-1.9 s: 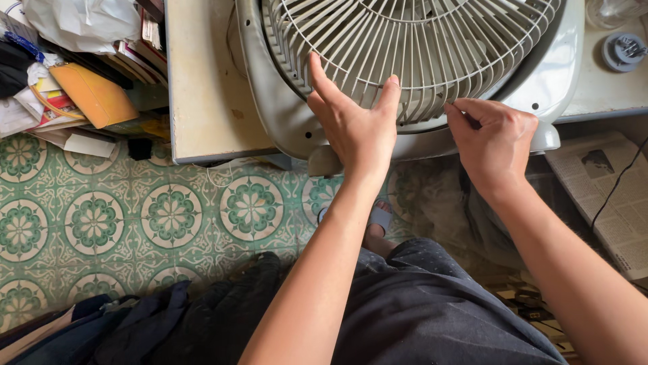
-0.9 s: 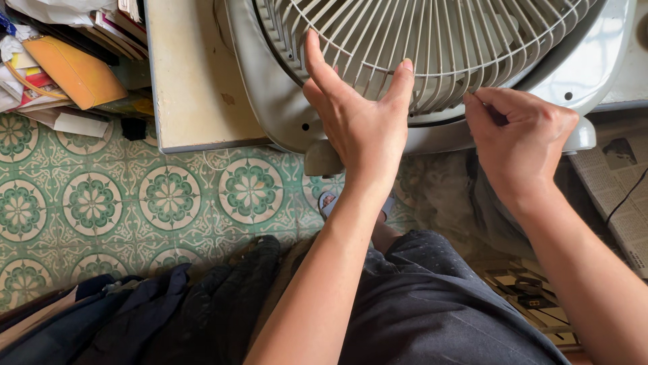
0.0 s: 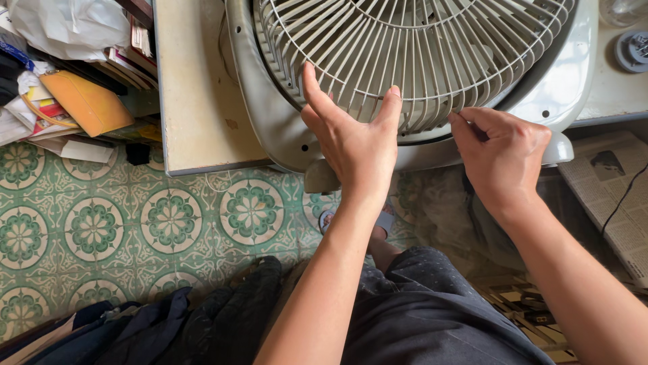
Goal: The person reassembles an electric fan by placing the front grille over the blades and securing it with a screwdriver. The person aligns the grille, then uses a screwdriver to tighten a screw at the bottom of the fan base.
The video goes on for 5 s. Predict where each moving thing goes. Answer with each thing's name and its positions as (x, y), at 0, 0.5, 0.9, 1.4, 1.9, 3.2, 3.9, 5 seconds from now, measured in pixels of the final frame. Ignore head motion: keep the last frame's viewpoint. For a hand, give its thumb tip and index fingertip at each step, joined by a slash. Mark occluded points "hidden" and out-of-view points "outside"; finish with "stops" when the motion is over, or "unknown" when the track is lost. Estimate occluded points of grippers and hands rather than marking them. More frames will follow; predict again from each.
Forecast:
left hand: (393, 90)/(301, 64) (397, 88)/(304, 61) (394, 94)/(301, 69) (403, 95)/(307, 70) (391, 86)/(302, 70) (384, 95)/(310, 64) (383, 99)/(310, 65) (381, 100)/(306, 64)

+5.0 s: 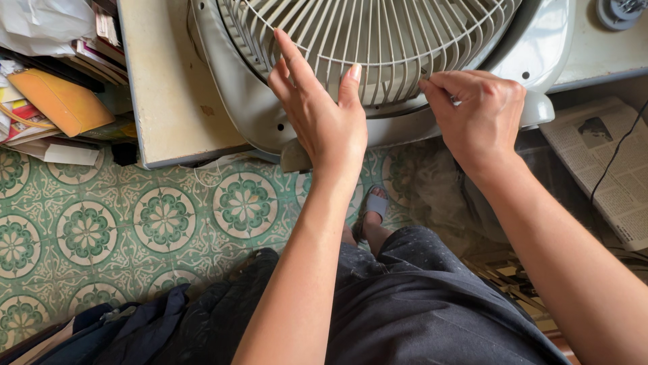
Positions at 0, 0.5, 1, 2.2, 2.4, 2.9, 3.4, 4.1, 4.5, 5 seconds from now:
left hand: (354, 68)/(270, 32) (354, 68)/(266, 35) (357, 70)/(271, 39) (388, 64)/(337, 13) (407, 48)/(354, 6) outside outside outside outside outside
right hand: (428, 84)/(434, 84) (423, 82)/(435, 87) (424, 81)/(433, 80) (461, 38)/(476, 3) (441, 36)/outside (438, 14)/outside outside outside outside outside

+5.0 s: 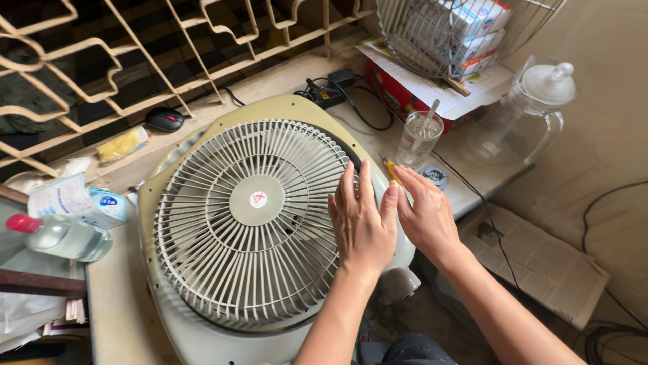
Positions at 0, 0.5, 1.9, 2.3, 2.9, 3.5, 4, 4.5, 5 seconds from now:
small screwdriver with yellow-orange handle: (393, 170) (393, 170) (393, 170) (387, 163) (388, 165) (393, 155) (400, 156) (407, 179) (437, 192)
left hand: (395, 188)/(364, 161) (390, 178)/(364, 156) (398, 165)/(370, 146) (401, 165)/(374, 147) (404, 167)/(376, 146) (414, 169)/(384, 148) (419, 169)/(392, 152) (416, 178)/(404, 167) (433, 188)/(431, 176)
right hand: (396, 188)/(398, 166) (404, 176)/(407, 167) (384, 173)/(387, 175) (381, 167)/(384, 176) (379, 165)/(386, 185) (392, 164)/(387, 177) (398, 182)/(394, 164) (409, 192)/(416, 172) (429, 196)/(429, 184)

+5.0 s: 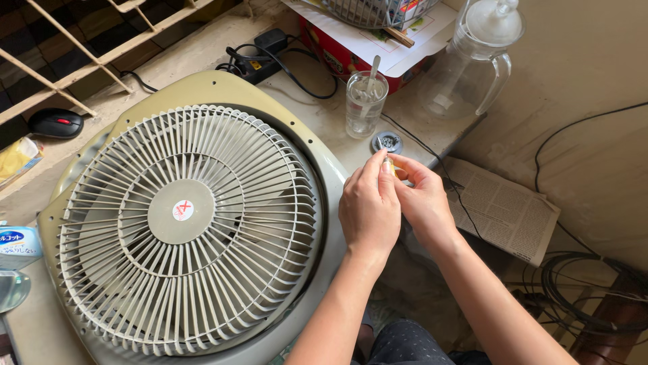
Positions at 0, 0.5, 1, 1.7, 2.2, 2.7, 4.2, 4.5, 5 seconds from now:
small screwdriver with yellow-orange handle: (391, 167) (419, 174) (424, 173) (420, 174) (411, 168) (406, 168) (409, 165) (412, 163) (405, 175)
left hand: (385, 166)/(383, 151) (402, 163)/(393, 150) (397, 155)/(397, 145) (390, 150)/(386, 137) (389, 151)/(385, 140) (388, 148)/(386, 140) (390, 130)/(387, 134) (386, 123)/(384, 128) (364, 120)/(368, 120)
right hand: (384, 172)/(384, 157) (403, 168)/(403, 163) (410, 165)/(415, 160) (415, 168)/(414, 169) (409, 169)/(409, 170) (407, 171)/(407, 171) (409, 165)/(410, 165) (411, 159)/(411, 158) (403, 159)/(403, 155)

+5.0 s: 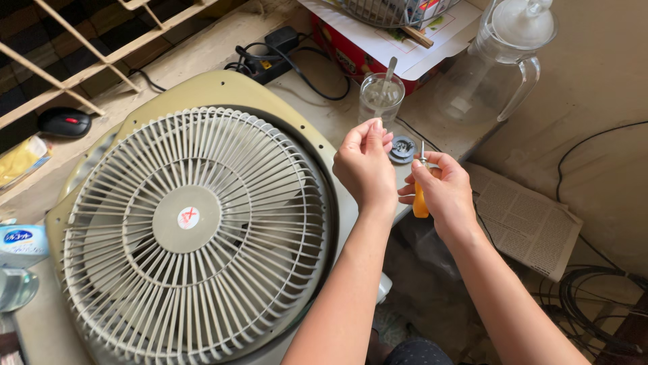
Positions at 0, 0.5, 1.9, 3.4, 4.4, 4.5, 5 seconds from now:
small screwdriver with yellow-orange handle: (420, 185) (401, 189) (279, 229) (257, 293) (291, 314) (292, 314) (304, 320)
small dark metal screw: hidden hidden hidden hidden (234, 294) (238, 293) (252, 310)
left hand: (374, 122)/(379, 121) (329, 148)/(335, 147) (185, 245)/(198, 236) (180, 287)/(191, 272) (218, 298)/(223, 285) (225, 299)/(229, 287) (233, 313)/(236, 301)
right hand: (415, 163)/(415, 158) (390, 169)/(391, 156) (262, 228)/(259, 208) (233, 288)/(223, 263) (247, 292)/(248, 289) (250, 291)/(249, 296) (263, 298)/(264, 288)

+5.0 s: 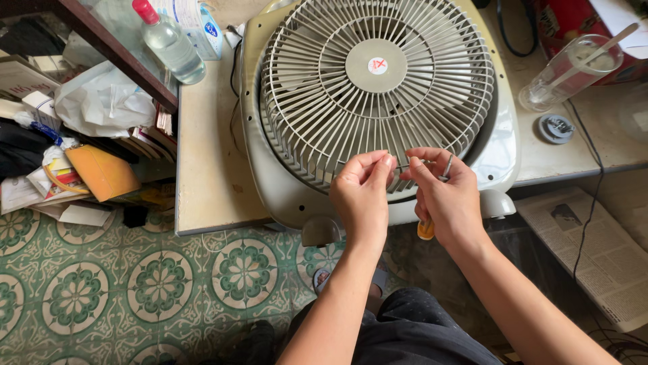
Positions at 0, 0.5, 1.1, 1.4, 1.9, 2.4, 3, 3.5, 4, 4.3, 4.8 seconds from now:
small screwdriver with yellow-orange handle: (436, 198) (432, 200) (425, 204) (424, 210) (428, 219) stops
small dark metal screw: (399, 165) (396, 165) (391, 166) (391, 173) (393, 183) (391, 185) (383, 178) stops
left hand: (386, 157)/(387, 152) (390, 166)/(390, 161) (384, 170)/(386, 167) (385, 176)/(384, 174) (387, 183)/(385, 180) (386, 186)/(385, 184) (382, 186)/(379, 183) (379, 182)/(372, 184) (379, 182)/(371, 188) (381, 184)/(377, 183) (381, 185)/(378, 182)
right hand: (415, 160)/(410, 157) (406, 165)/(405, 170) (399, 169)/(396, 175) (399, 175)/(395, 181) (401, 186)/(396, 189) (399, 190)/(397, 190) (393, 191)/(390, 186) (396, 184)/(394, 187) (398, 185)/(395, 188) (394, 187)/(390, 189) (394, 191)/(390, 187)

